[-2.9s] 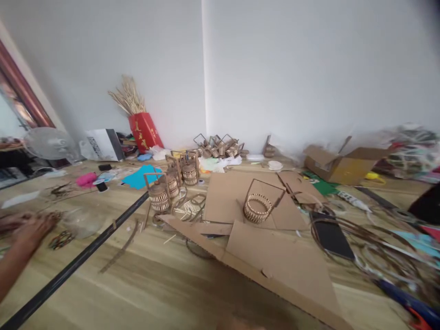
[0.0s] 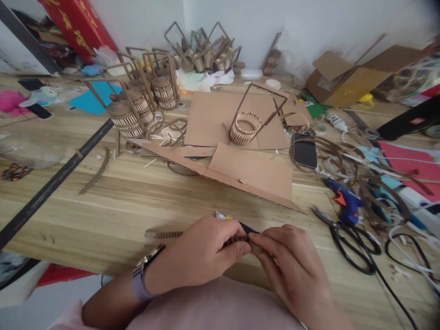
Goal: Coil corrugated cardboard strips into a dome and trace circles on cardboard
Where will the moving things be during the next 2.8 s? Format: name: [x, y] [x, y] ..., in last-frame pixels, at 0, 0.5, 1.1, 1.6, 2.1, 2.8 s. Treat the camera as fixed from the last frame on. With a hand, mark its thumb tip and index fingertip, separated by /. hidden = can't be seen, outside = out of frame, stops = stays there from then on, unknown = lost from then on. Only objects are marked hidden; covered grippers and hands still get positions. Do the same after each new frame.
left hand: [250, 244]/[246, 253] [251, 243]/[237, 250] [252, 244]/[239, 255] [248, 240]/[232, 250] [245, 238]/[233, 248] [262, 252]/[241, 259]

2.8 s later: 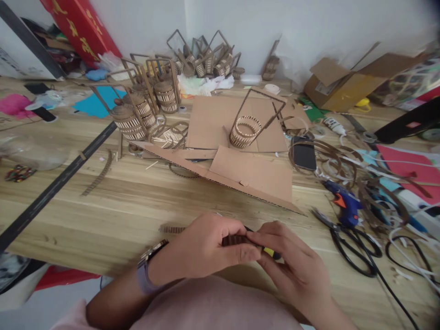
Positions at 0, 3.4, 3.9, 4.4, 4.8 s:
corrugated cardboard strip: [234, 240] [237, 229] [237, 227] [237, 240] [241, 245]
left hand: [263, 251]/[242, 259] [241, 241]/[245, 236] [244, 234]/[239, 228] [268, 258]/[252, 250] [272, 276]/[251, 256]

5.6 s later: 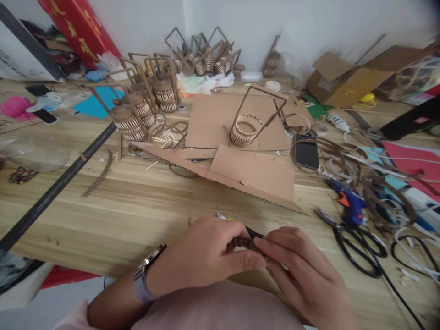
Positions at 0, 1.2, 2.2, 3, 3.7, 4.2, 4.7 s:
corrugated cardboard strip: [242, 243] [252, 244] [238, 244] [236, 231] [214, 235] [214, 229] [219, 259]
left hand: [267, 256]/[243, 258] [244, 242]/[245, 255] [261, 257]/[240, 257] [243, 235]/[229, 242] unknown
right hand: [266, 251]/[253, 245] [259, 246]/[253, 239] [257, 248]/[244, 240] [252, 235]/[237, 225] [246, 235]/[245, 243] [242, 235]/[243, 243] [238, 241]/[234, 242]

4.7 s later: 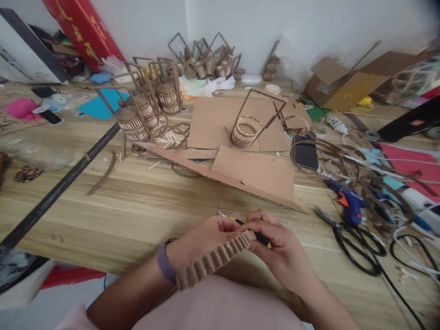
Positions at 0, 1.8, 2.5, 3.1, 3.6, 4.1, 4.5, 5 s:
corrugated cardboard strip: [221, 254] [239, 189] [261, 228] [263, 231] [266, 214] [267, 215] [266, 223] [267, 223]
left hand: [253, 239]/[244, 243] [237, 205]/[230, 195] [246, 219]/[245, 210] [251, 223]/[243, 219] [247, 226]/[250, 235] [248, 224]/[246, 214] [246, 229]/[249, 232] [247, 228]/[248, 207]
right hand: [239, 237]/[236, 238] [281, 225]/[272, 220] [247, 219]/[247, 220] [253, 230]/[253, 228] [248, 228]/[250, 239] [249, 226]/[254, 236] [250, 231]/[254, 246] [250, 228]/[251, 239]

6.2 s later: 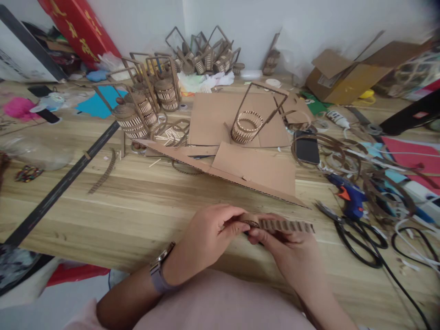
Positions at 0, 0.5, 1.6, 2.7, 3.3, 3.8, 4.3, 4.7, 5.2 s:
corrugated cardboard strip: [265, 224] [247, 232] [250, 224] [238, 232] [240, 226] [242, 219] [235, 211] [229, 213] [217, 230]
thin white tape roll: hidden hidden hidden [378, 159] [344, 159] [335, 138] [307, 141] [251, 172] [244, 193]
left hand: [246, 222]/[251, 225] [228, 232]/[235, 238] [227, 224]/[236, 229] [236, 241]/[247, 231] unknown
right hand: [249, 227]/[247, 234] [250, 232]/[239, 235] [247, 228]/[251, 241] [233, 238]/[242, 247] [328, 155]/[337, 151] [336, 150]/[335, 149] [314, 157]/[307, 157] [259, 202]/[249, 202] [259, 218]/[249, 215]

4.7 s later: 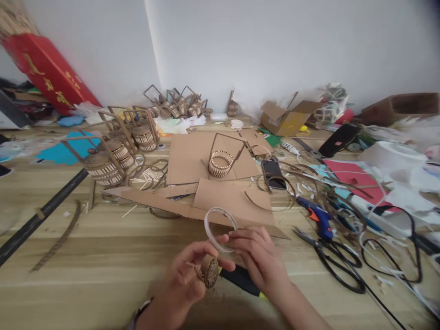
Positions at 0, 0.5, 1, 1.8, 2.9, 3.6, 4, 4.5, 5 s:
corrugated cardboard strip: [210, 270] [197, 302] [205, 319] [212, 320] outside outside outside [228, 299] [231, 308]
thin white tape roll: [221, 229] [212, 265] [212, 282] [214, 290] [207, 280] [212, 276] [215, 275] [199, 259] [201, 265]
left hand: [201, 284]/[216, 257] outside/[209, 294] outside/[223, 323] outside/[230, 319] outside/[211, 328] outside outside [236, 317]/[232, 294] [238, 321]/[231, 303]
right hand: [241, 245]/[231, 247] [244, 264]/[233, 264] [218, 255]/[230, 271] [226, 273]/[235, 289] [258, 275]/[245, 256] [261, 274]/[254, 256] [232, 250]/[227, 253] [244, 244]/[238, 242] [232, 254]/[223, 254]

